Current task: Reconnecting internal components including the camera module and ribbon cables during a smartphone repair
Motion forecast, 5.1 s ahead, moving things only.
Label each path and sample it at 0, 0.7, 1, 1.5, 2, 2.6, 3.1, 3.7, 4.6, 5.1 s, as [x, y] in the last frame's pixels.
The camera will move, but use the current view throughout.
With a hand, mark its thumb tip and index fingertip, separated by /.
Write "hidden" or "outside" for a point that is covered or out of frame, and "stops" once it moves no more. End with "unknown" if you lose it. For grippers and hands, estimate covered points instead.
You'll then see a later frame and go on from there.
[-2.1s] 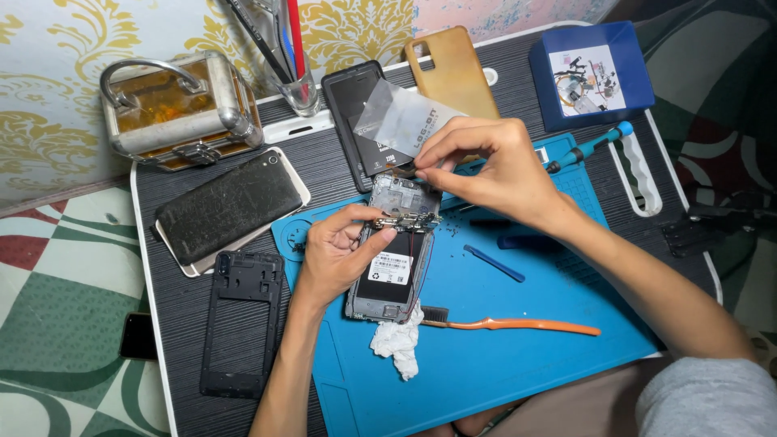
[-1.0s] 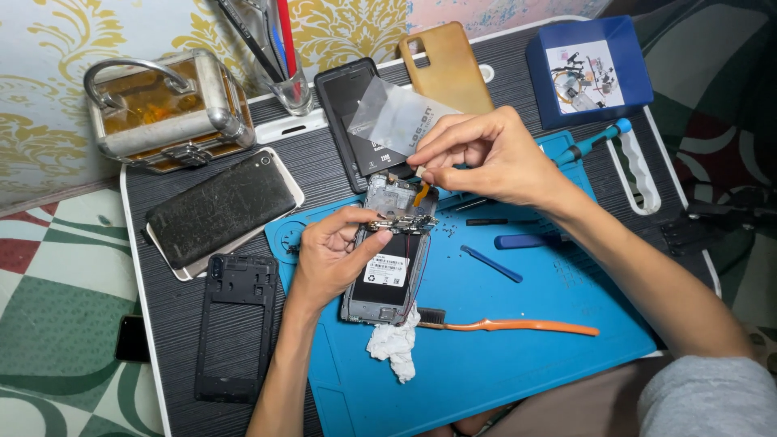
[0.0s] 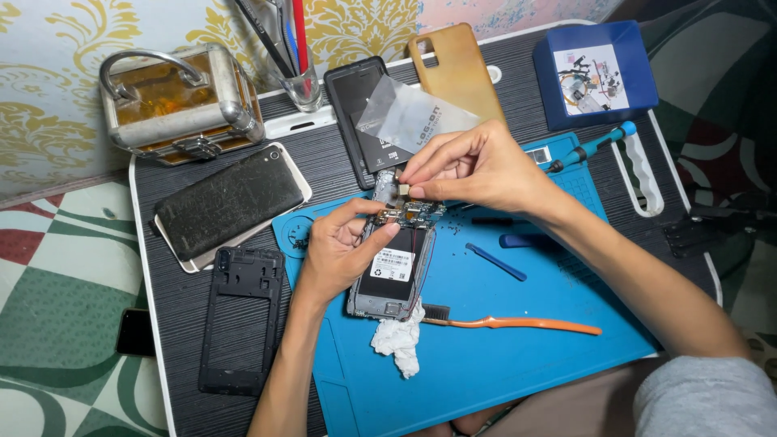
opened smartphone chassis with battery: [395, 248] [394, 247] [394, 246] [394, 247] [392, 246] [396, 247] [393, 248] [393, 249] [415, 254] [411, 252]
phone motherboard: [410, 215] [410, 214] [410, 216] [408, 215] [408, 216] [412, 218] [409, 221] [402, 226] [426, 230] [424, 228]
camera module with orange ribbon cable: [404, 194] [403, 196] [406, 192] [404, 190] [406, 180] [409, 176] [412, 174] [436, 153] [446, 158] [418, 191]
left hand: [389, 229]/[389, 216] [389, 227]/[389, 215] [392, 229]/[391, 218] [390, 228]/[390, 216] [392, 230]/[391, 215] [389, 230]/[389, 219] [393, 232]/[388, 222] [391, 233]/[384, 218] [411, 239]/[405, 225] [410, 240]/[405, 225]
right hand: [415, 196]/[408, 179] [413, 197]/[406, 186] [411, 190]/[402, 177] [416, 190]/[408, 176] [421, 181]/[415, 165] [422, 180]/[415, 173] [431, 184]/[427, 196] [446, 149]/[442, 160] [448, 168]/[442, 147] [443, 198]/[434, 184]

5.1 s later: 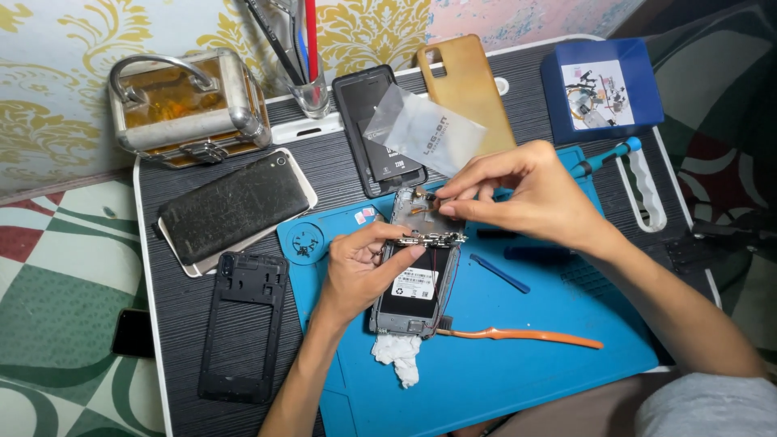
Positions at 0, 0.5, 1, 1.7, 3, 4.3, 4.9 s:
phone motherboard: [430, 239] [433, 243] [432, 244] [432, 240] [430, 234] [426, 223] [425, 221]
camera module with orange ribbon cable: [426, 204] [407, 213] [408, 209] [412, 208] [429, 191] [413, 217] [409, 218]
left hand: [415, 251]/[411, 236] [416, 255]/[415, 245] [417, 254]/[417, 244] [415, 252]/[414, 242] [413, 250]/[409, 236] [408, 236]/[404, 231] [411, 233]/[407, 229]
right hand: [451, 211]/[443, 198] [420, 206]/[419, 202] [427, 205]/[421, 198] [426, 203]/[423, 200] [444, 206]/[435, 184] [437, 216]/[420, 205] [433, 249]/[418, 211]

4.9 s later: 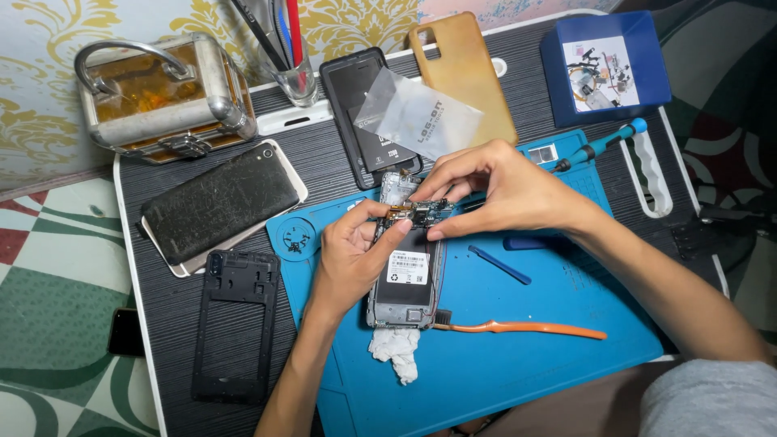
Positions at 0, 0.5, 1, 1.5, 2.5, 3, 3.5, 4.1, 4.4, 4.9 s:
right hand: [428, 242]/[413, 202] [422, 217]/[411, 194] [417, 211]/[405, 185] [415, 213]/[407, 188] [408, 180]/[396, 176] [413, 188]/[405, 180] [417, 189]/[403, 181] [426, 202]/[411, 195] stops

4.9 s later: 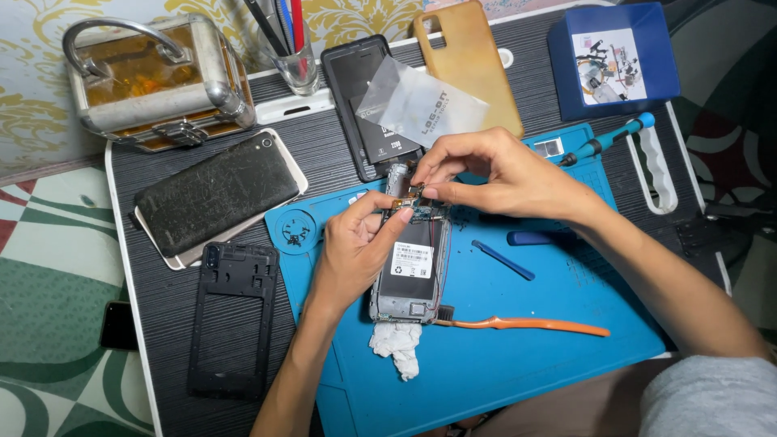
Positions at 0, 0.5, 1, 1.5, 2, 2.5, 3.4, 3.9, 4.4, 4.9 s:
right hand: [428, 192]/[414, 184] [425, 192]/[415, 189] [422, 196]/[402, 189] [428, 199]/[409, 181] [426, 208]/[404, 176] [425, 208]/[402, 171] [428, 213]/[412, 164] [414, 207]/[410, 184] [417, 203]/[407, 191] [425, 203]/[432, 191]

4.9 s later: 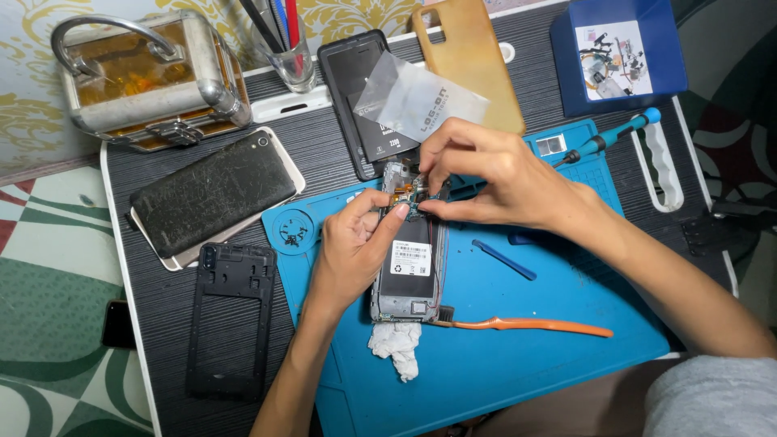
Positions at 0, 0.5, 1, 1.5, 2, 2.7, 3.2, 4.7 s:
left hand: [400, 212]/[404, 216] [395, 210]/[400, 214] [398, 211]/[402, 215] [398, 212]/[402, 216] [399, 211]/[405, 215] [400, 212]/[406, 214] [403, 212]/[406, 214] [388, 198]/[388, 232]
right hand: [424, 202]/[431, 189] [420, 200]/[425, 197] [433, 195]/[427, 168] [429, 213]/[424, 190] [425, 212]/[419, 193] [432, 211]/[420, 192] [435, 209]/[416, 185] [423, 213]/[416, 183]

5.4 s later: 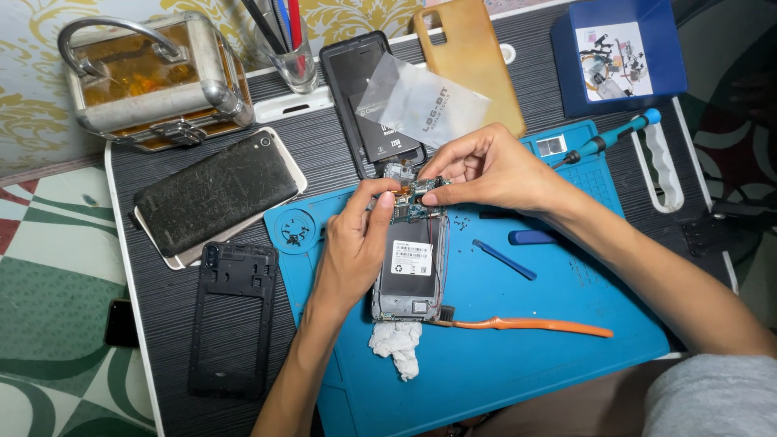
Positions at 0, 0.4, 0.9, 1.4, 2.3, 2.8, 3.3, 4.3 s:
phone motherboard: [418, 198] [418, 198] [417, 199] [416, 198] [413, 185] [415, 181] [415, 185] [415, 189]
camera module with orange ribbon cable: [403, 189] [405, 191] [404, 191] [402, 187] [405, 171] [404, 164] [404, 167] [402, 170]
left hand: [385, 199]/[403, 193] [387, 198]/[402, 199] [383, 194]/[402, 203] [381, 196]/[400, 204] [382, 201]/[386, 165] [395, 208]/[382, 168] [395, 208]/[385, 172] [395, 207]/[387, 174]
right hand: [430, 208]/[424, 181] [427, 206]/[422, 183] [424, 204]/[411, 185] [421, 196]/[406, 175] [425, 178]/[417, 156] [423, 174]/[418, 151] [423, 178]/[418, 154] [420, 177]/[410, 155]

